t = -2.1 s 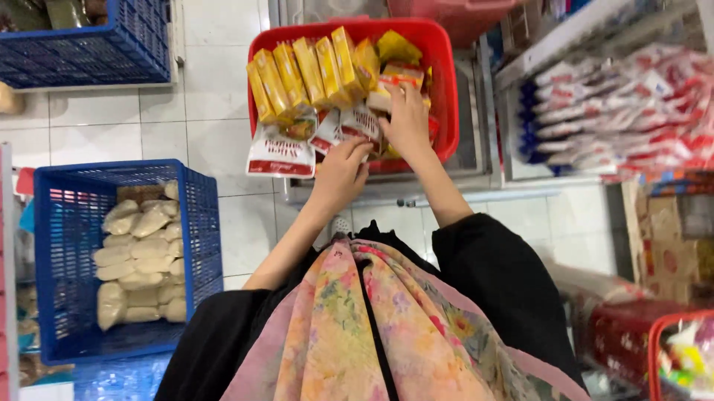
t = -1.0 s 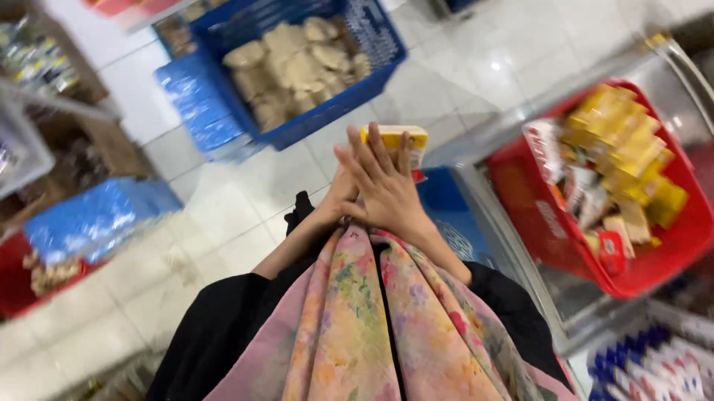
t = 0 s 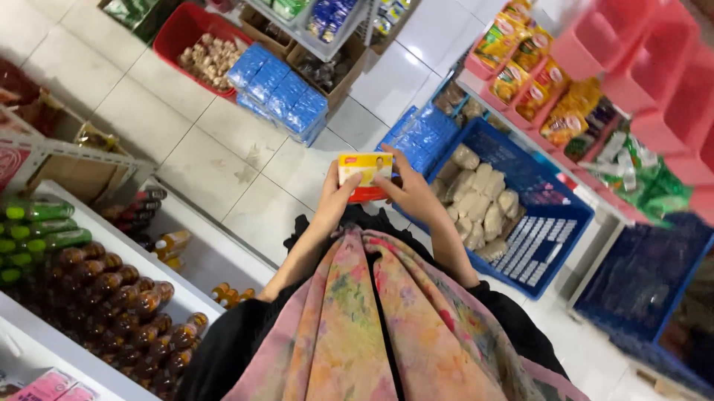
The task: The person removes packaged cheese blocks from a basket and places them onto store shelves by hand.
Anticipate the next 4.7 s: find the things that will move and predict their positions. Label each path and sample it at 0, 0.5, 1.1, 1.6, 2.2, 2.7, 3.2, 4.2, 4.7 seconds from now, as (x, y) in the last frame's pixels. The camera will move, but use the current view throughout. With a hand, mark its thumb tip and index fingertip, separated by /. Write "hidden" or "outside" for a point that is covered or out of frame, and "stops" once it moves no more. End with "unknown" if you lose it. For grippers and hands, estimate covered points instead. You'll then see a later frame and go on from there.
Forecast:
yellow and red cheese block: (365, 176) (371, 67) outside outside outside stops
left hand: (356, 175)/(355, 162) (351, 75)/(351, 71) outside outside outside (426, 218)/(439, 224) (410, 336)/(417, 345) outside outside
right hand: (379, 184)/(385, 151) (381, 87)/(391, 55) outside outside (406, 85)/(421, 82) (393, 300)/(403, 299) (364, 396)/(373, 397) outside outside

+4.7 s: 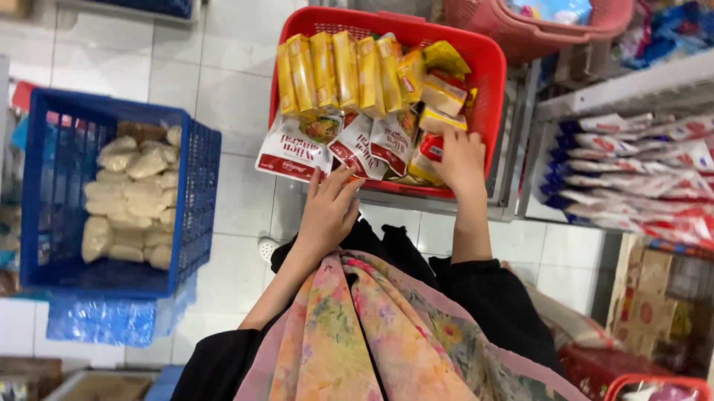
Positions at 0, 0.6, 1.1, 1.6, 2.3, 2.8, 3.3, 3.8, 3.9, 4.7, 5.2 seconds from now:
yellow and red cheese block: (430, 157) (273, 219) (147, 367) outside outside outside outside outside outside hidden hidden
left hand: (355, 200)/(361, 179) (232, 232)/(269, 187) (130, 377)/(160, 325) outside outside outside outside outside outside outside outside/(249, 389)
right hand: (431, 162)/(444, 130) (299, 255)/(281, 242) outside/(123, 400) outside outside outside outside outside outside outside (313, 397)/(314, 387)

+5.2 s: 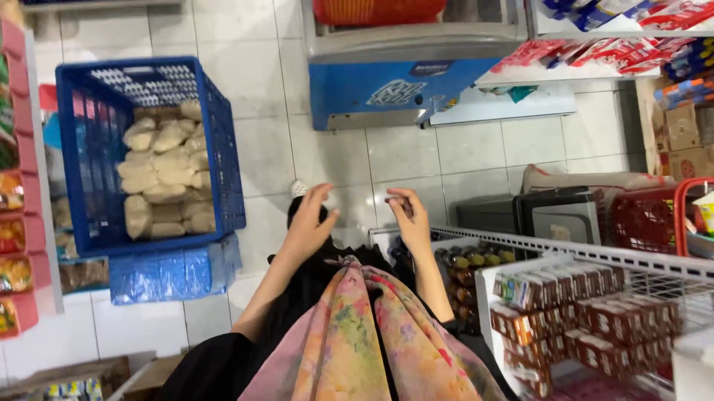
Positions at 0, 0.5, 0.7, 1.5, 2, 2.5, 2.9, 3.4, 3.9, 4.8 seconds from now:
yellow and red cheese block: hidden outside outside outside outside outside (250, 163) (254, 316) outside outside
left hand: (337, 214)/(332, 185) (365, 61)/(369, 36) outside outside outside (300, 13)/(295, 12) (233, 183)/(232, 173) (260, 327)/(256, 316) outside outside
right hand: (392, 201)/(391, 191) (426, 78)/(428, 68) (430, 11)/outside outside outside outside (251, 136)/(203, 106) (241, 308)/(198, 314) outside outside

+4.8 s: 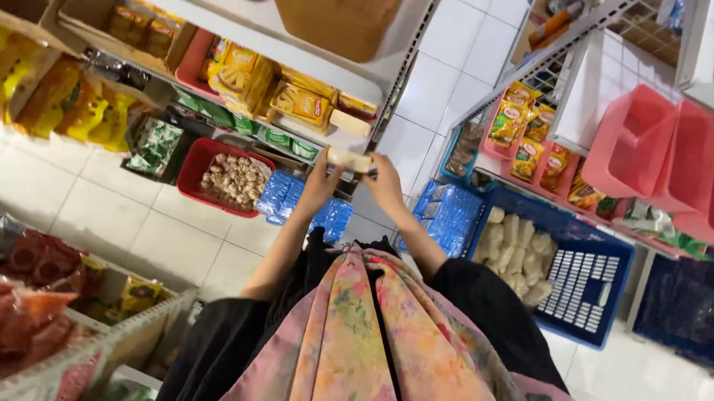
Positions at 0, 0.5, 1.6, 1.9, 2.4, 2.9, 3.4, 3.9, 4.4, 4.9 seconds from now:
yellow and red cheese block: (349, 162) (345, 133) hidden hidden hidden hidden hidden hidden hidden hidden
left hand: (343, 167)/(334, 147) (350, 156)/(334, 118) outside/(509, 397) outside outside outside outside outside outside outside
right hand: (364, 175)/(369, 155) (354, 143)/(367, 138) outside outside outside outside outside outside outside outside

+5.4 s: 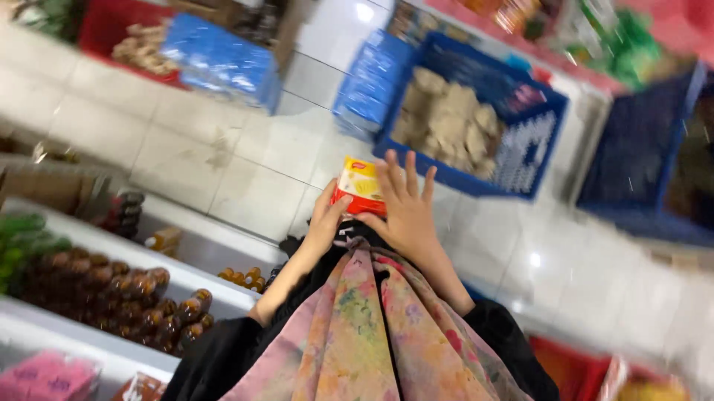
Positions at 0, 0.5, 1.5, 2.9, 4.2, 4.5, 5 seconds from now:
yellow and red cheese block: (363, 187) (203, 68) outside outside hidden hidden hidden
left hand: (347, 199)/(353, 180) (232, 100)/(218, 86) outside (316, 50)/(333, 47) (546, 363)/(558, 377) outside outside
right hand: (359, 212)/(383, 159) (213, 84)/(188, 33) outside (356, 122)/(372, 123) (507, 388)/(520, 395) outside outside

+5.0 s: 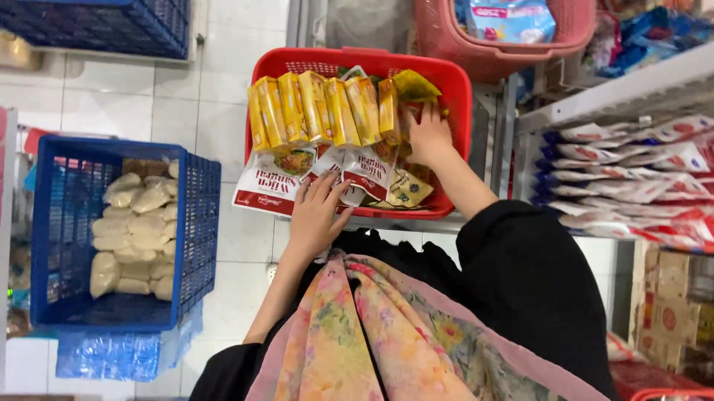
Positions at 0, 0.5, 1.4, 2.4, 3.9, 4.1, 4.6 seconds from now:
yellow and red cheese block: (417, 120) (411, 145) outside outside outside outside outside
left hand: (350, 210)/(346, 180) (334, 220)/(334, 198) outside outside outside outside outside
right hand: (410, 159)/(404, 101) (401, 157)/(428, 133) (217, 361)/(222, 377) outside outside outside outside

